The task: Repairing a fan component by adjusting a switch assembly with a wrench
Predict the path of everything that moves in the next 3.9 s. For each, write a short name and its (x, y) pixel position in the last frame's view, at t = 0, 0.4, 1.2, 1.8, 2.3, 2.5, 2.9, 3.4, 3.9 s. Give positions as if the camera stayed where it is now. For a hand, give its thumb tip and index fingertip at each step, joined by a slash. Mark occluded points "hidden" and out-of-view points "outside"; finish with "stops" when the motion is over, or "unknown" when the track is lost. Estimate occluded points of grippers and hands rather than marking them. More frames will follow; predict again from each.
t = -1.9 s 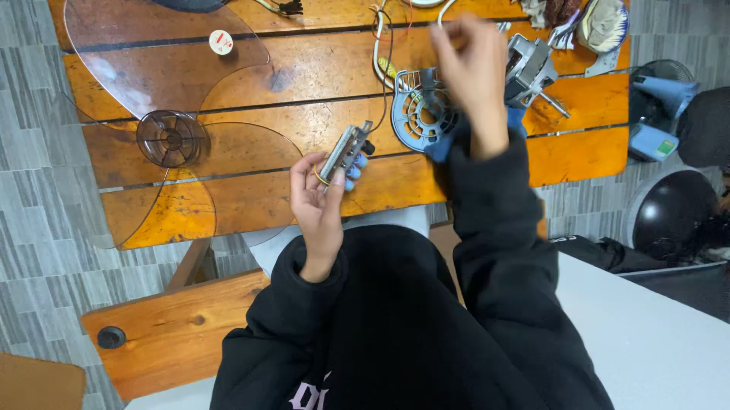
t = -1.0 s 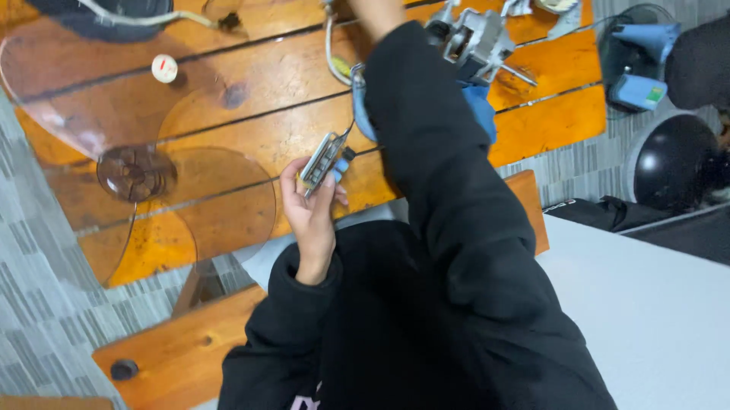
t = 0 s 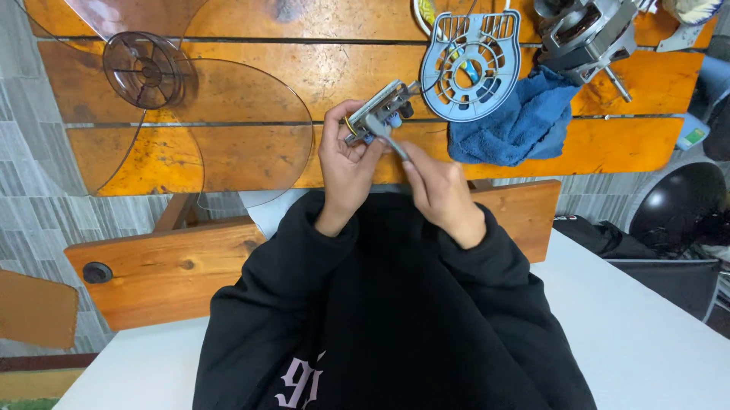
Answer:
gray toothbrush: (394, 143) (404, 138) (411, 136) (413, 157) (419, 146) (424, 142) (408, 159) (418, 148) (422, 138)
left hand: (384, 135)/(359, 103) (385, 135)/(365, 101) (391, 140)/(374, 109) (382, 138)/(369, 111) (380, 135)/(371, 111) (379, 138)/(374, 114) (377, 135)/(373, 113) (378, 135)/(375, 113) (377, 135)/(367, 108)
right hand: (408, 159)/(399, 139) (416, 154)/(408, 138) (410, 163)/(402, 148) (423, 171)/(414, 156) (426, 164)/(417, 148) (433, 163)/(423, 150) (428, 173)/(423, 160) (433, 165)/(424, 149) (429, 168)/(422, 155)

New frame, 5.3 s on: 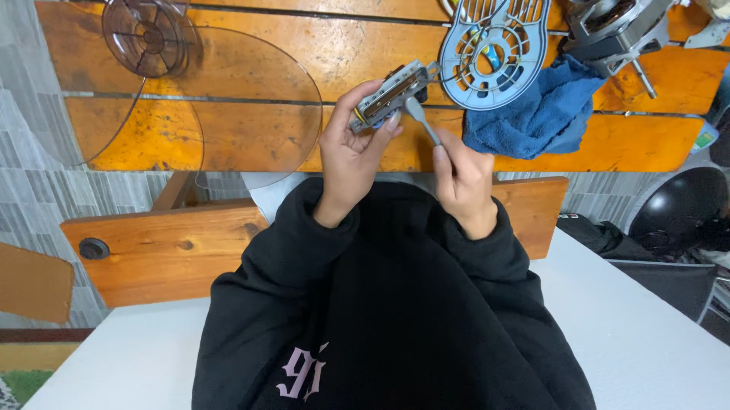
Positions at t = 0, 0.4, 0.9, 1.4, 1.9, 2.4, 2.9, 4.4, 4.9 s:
push-button fan switch assembly: (392, 96) (395, 95) (398, 101) (397, 100) (399, 100) (402, 99) (399, 102) (394, 141) (391, 144)
gray toothbrush: (429, 131) (432, 128) (436, 121) (434, 122) (438, 117) (421, 141) (434, 142) (438, 149) (437, 149)
left hand: (393, 120)/(373, 79) (397, 124)/(376, 77) (400, 129)/(382, 80) (400, 132)/(382, 82) (402, 131)/(385, 82) (401, 134)/(384, 85) (394, 138)/(382, 93) (385, 155)/(392, 118) (378, 154)/(391, 118)
right hand: (433, 154)/(424, 137) (441, 147)/(429, 129) (438, 147)/(424, 127) (433, 151)/(425, 133) (442, 146)/(428, 126) (425, 158)/(417, 139) (434, 163)/(427, 144) (447, 160)/(455, 153) (443, 156)/(458, 147)

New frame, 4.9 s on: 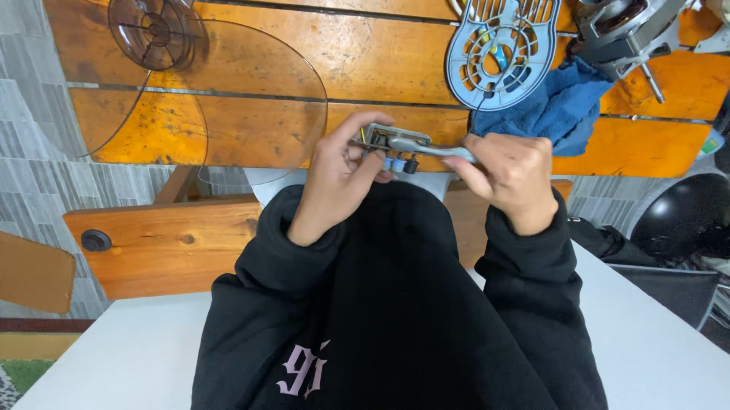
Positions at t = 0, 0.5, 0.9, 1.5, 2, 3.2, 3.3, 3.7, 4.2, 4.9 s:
push-button fan switch assembly: (392, 146) (400, 147) (389, 144) (410, 149) (401, 146) (409, 151) (400, 146) (406, 139) (410, 134) (402, 134)
gray toothbrush: (439, 151) (434, 151) (443, 150) (440, 154) (449, 152) (440, 154) (450, 152) (485, 152) (475, 131) (447, 156)
left hand: (380, 155)/(393, 120) (383, 153)/(396, 118) (379, 153)/(390, 117) (389, 155)/(405, 120) (382, 152)/(396, 116) (390, 157)/(406, 121) (388, 157)/(404, 121) (386, 147)/(397, 113) (414, 151)/(407, 105) (408, 157)/(394, 108)
right hand: (445, 159)/(460, 150) (441, 159)/(457, 150) (446, 157)/(461, 148) (442, 158)/(455, 147) (453, 155)/(464, 144) (447, 158)/(457, 146) (450, 157)/(459, 148) (499, 162)/(473, 163) (476, 149)/(454, 124) (454, 163)/(454, 143)

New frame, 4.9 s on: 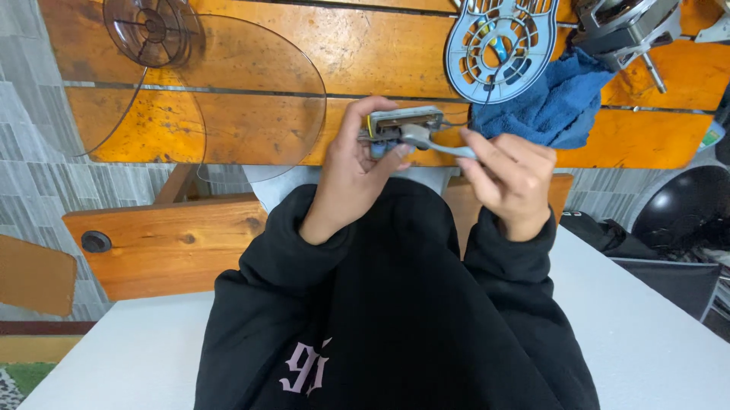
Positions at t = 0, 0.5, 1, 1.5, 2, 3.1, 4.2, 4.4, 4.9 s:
push-button fan switch assembly: (404, 128) (406, 134) (415, 141) (419, 144) (411, 133) (411, 115) (423, 124) (420, 124) (423, 136)
gray toothbrush: (449, 149) (450, 147) (453, 147) (457, 152) (487, 149) (439, 163) (488, 122) (441, 164) (448, 165)
left hand: (410, 151)/(396, 101) (411, 157)/(400, 108) (416, 162)/(414, 112) (417, 165)/(417, 119) (412, 149)/(407, 114) (414, 133)/(405, 114) (422, 150)/(421, 112) (417, 147)/(413, 110) (424, 162)/(425, 122)
right hand: (456, 156)/(456, 136) (461, 149)/(469, 127) (459, 149)/(469, 125) (456, 154)/(466, 130) (485, 158)/(477, 136) (453, 164)/(448, 175) (475, 141)/(470, 109) (454, 172)/(444, 149) (451, 172)/(449, 156)

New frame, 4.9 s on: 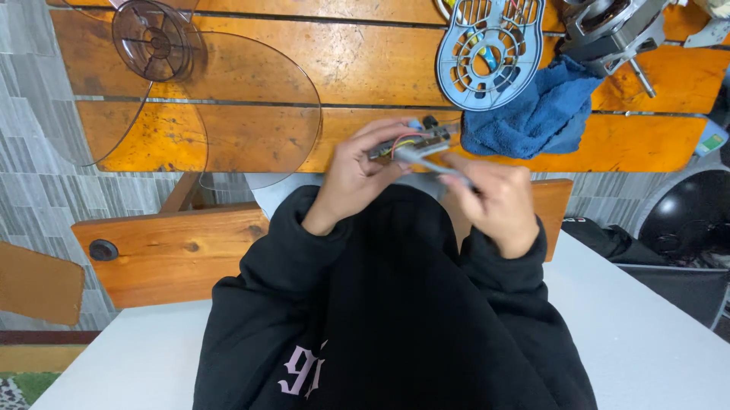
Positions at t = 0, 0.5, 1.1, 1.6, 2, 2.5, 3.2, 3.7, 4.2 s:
push-button fan switch assembly: (413, 141) (400, 142) (406, 153) (400, 139) (389, 134) (398, 142) (393, 140) (390, 147) (390, 151)
gray toothbrush: (439, 170) (460, 166) (441, 171) (445, 172) (440, 180) (433, 178) (427, 176) (440, 169) (435, 169)
left hand: (414, 166)/(415, 128) (401, 167)/(406, 131) (403, 174)/(413, 138) (399, 150)/(392, 103) (361, 106)/(404, 81) (379, 108)/(432, 101) (383, 110)/(433, 110) (382, 111)/(430, 113) (383, 119)/(427, 123)
right hand: (443, 177)/(441, 161) (464, 175)/(464, 159) (448, 176)/(449, 161) (449, 176)/(445, 171) (443, 183)/(446, 172) (448, 179)/(460, 166) (441, 182)/(451, 167) (447, 172)/(456, 160) (446, 169)/(453, 160)

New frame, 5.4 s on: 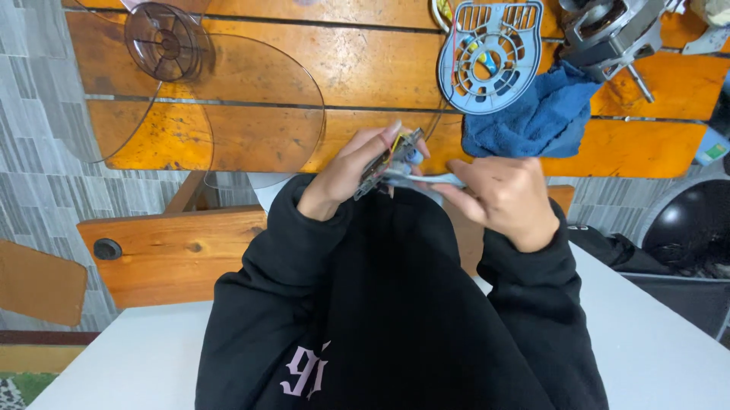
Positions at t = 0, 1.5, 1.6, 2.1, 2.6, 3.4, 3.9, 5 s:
push-button fan switch assembly: (390, 163) (378, 132) (377, 133) (383, 140) (379, 140) (379, 147) (384, 143) (374, 144)
gray toothbrush: (430, 179) (444, 169) (449, 143) (432, 148) (430, 131) (452, 133) (463, 124) (423, 176)
left hand: (400, 131)/(432, 150) (351, 103)/(388, 101) (345, 101)/(390, 101) (347, 114)/(392, 110) (335, 113)/(389, 109) (341, 134)/(376, 123) (347, 131)/(380, 111) (324, 135)/(374, 126)
right hand: (444, 178)/(458, 166) (445, 170)/(431, 161) (447, 161)/(432, 151) (428, 162)/(413, 165) (418, 146)/(412, 150) (425, 146)/(421, 156) (431, 136)/(427, 151) (419, 187)/(429, 179)

